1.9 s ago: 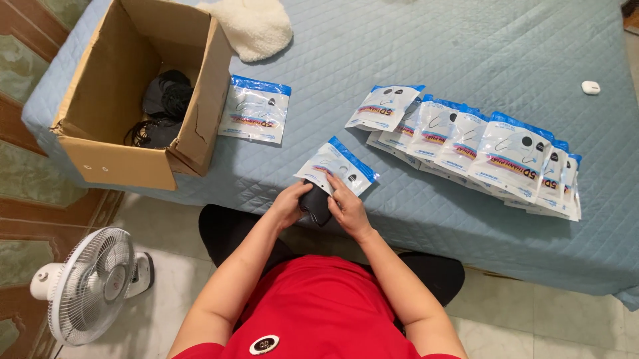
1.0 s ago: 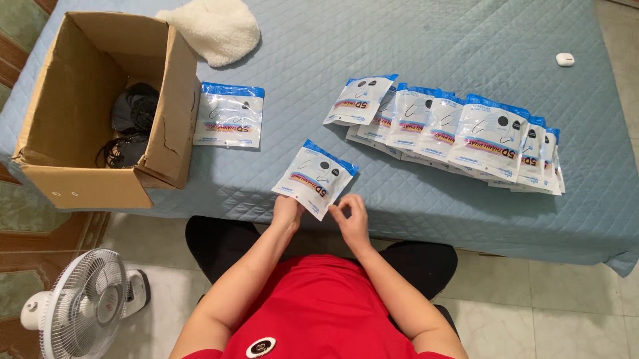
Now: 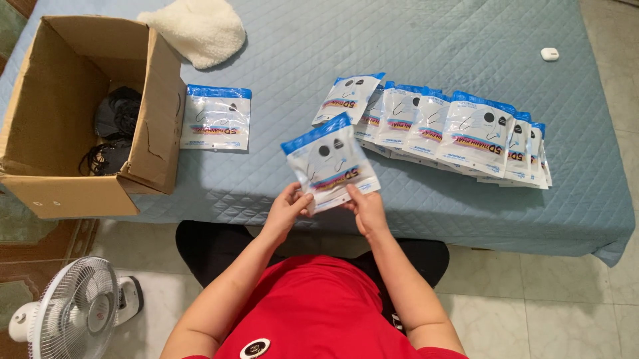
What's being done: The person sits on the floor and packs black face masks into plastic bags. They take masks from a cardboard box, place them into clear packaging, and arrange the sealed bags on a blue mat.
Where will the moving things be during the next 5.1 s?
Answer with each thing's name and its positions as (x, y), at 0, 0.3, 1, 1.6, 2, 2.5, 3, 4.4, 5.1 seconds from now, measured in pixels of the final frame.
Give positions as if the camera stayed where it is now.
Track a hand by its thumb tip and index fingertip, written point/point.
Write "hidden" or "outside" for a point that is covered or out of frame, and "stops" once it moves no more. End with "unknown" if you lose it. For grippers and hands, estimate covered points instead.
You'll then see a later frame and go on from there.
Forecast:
white and blue plastic mask bag: (330, 164) (385, 101) stops
bunch of black face masks: (117, 115) (117, 115) (117, 115) (117, 115) (141, 111) (140, 110) (19, 22) (338, 175) (336, 186)
left hand: (310, 196)/(306, 186) (295, 199)/(297, 189) (110, 135)/(108, 113) (131, 101)/(132, 89) (143, 114)/(142, 108) (153, 116)/(141, 107) (73, 57)/(55, 42) (317, 187)/(328, 171) (317, 187)/(309, 171)
right hand: (347, 180)/(348, 186) (396, 118)/(397, 124) (283, 169)/(282, 157) (262, 166)/(261, 144) (264, 168)/(262, 145) (262, 167)/(260, 143) (259, 164)/(258, 142) (366, 170)/(321, 191) (344, 182)/(332, 183)

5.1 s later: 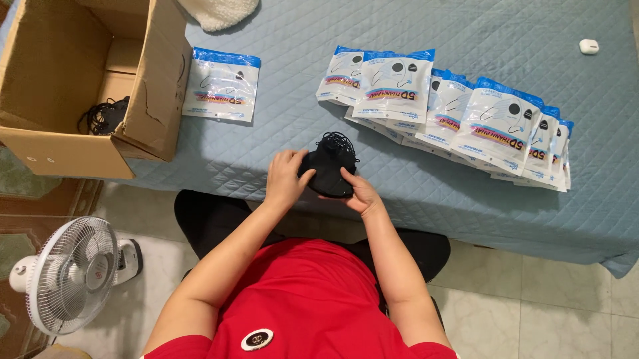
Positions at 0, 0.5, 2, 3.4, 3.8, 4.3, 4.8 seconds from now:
bunch of black face masks: (329, 170) (349, 154) (350, 158) (338, 157) stops
black face mask: hidden hidden (314, 144) (284, 139) hidden hidden hidden
left hand: (312, 169)/(305, 152) (280, 139)/(276, 135) (290, 142)/(290, 139) (304, 159)/(302, 156) (265, 149)/(264, 144) (265, 148)/(262, 140) (312, 161)/(308, 152)
right hand: (340, 167)/(328, 167) (363, 154)/(351, 152) (349, 160)/(345, 155) (346, 163)/(343, 154) (356, 157)/(349, 153) (352, 160)/(347, 153) (345, 164)/(344, 153)

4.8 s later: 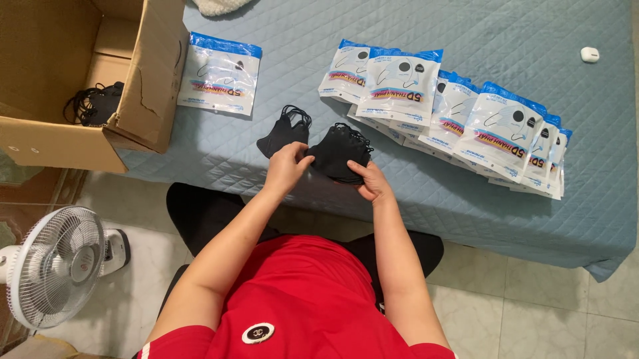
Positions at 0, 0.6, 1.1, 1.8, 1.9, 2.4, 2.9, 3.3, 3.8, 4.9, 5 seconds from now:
black face mask: hidden (298, 131) (288, 142) (283, 135) (283, 135) hidden hidden hidden hidden hidden hidden
left hand: (312, 158)/(307, 148) (272, 135)/(271, 129) (264, 143)/(262, 136) (311, 158)/(307, 154) (307, 157)/(307, 152) (263, 142)/(263, 134) (296, 147)/(294, 138) (314, 156)/(311, 152) (266, 135)/(264, 125) (307, 154)/(306, 148) (299, 149)/(301, 143)
right hand: (345, 163)/(345, 151) (358, 156)/(352, 151) (360, 156)/(352, 152) (346, 163)/(344, 155) (348, 160)/(346, 155) (362, 155)/(352, 154) (349, 163)/(347, 155) (344, 162)/(345, 154) (355, 157)/(354, 153) (344, 162)/(345, 155) (347, 160)/(347, 154)

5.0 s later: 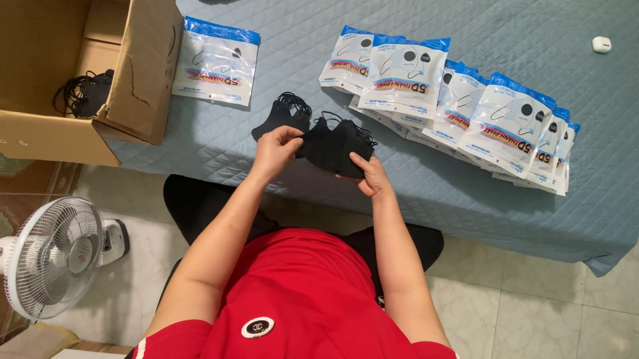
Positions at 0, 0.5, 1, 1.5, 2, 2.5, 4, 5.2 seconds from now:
black face mask: (326, 146) (285, 129) (287, 130) (280, 124) hidden hidden hidden hidden
black face mask: hidden hidden hidden hidden (306, 117) (285, 129) hidden hidden
left hand: (299, 141)/(301, 136) (259, 134)/(259, 128) (266, 135)/(263, 124) (314, 149)/(307, 138) (281, 126)/(278, 114) (262, 133)/(257, 119) (257, 130)/(250, 118) (291, 130)/(290, 125)

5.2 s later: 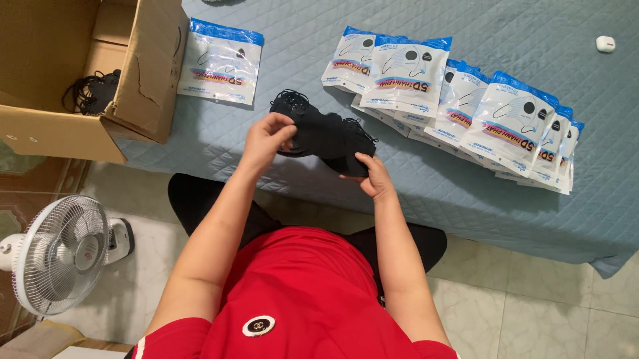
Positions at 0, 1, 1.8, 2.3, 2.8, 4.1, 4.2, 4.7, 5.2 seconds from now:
black face mask: (318, 134) (281, 123) hidden hidden hidden hidden hidden hidden hidden
black face mask: hidden hidden hidden hidden (329, 147) (282, 122) (282, 122) hidden hidden
black face mask: hidden hidden hidden hidden hidden hidden hidden (300, 117) (288, 124)
left hand: (293, 129)/(292, 124) (315, 148)/(311, 138) (264, 128)/(262, 120) (307, 140)/(305, 129) (304, 143)/(305, 139) (316, 148)/(316, 143) (313, 147)/(314, 144) (275, 122)/(274, 115) (268, 131)/(263, 118)

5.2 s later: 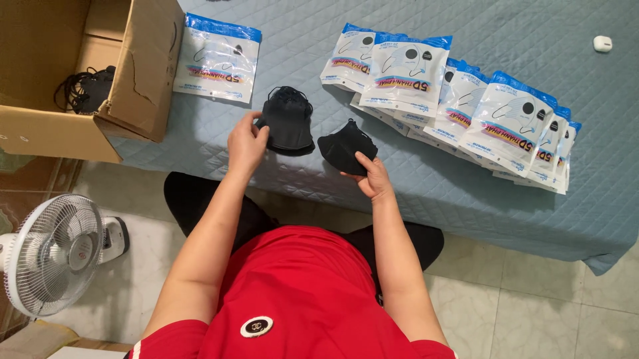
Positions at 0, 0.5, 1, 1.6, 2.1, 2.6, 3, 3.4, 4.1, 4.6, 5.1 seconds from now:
black face mask: hidden hidden (326, 140) (286, 125) (280, 122) hidden hidden hidden hidden hidden hidden
black face mask: hidden hidden hidden hidden hidden (317, 131) (283, 124) (279, 120) hidden hidden hidden
black face mask: hidden hidden hidden hidden hidden hidden hidden hidden (311, 127) (284, 122) (280, 119)
left hand: (266, 129)/(261, 116) (317, 151)/(315, 135) (301, 135)/(304, 131) (260, 129)/(257, 119) (319, 148)/(317, 141) (293, 129)/(294, 120) (260, 131)/(253, 118) (312, 143)/(309, 132) (294, 128)/(296, 126) (257, 128)/(256, 120) (317, 151)/(313, 141)

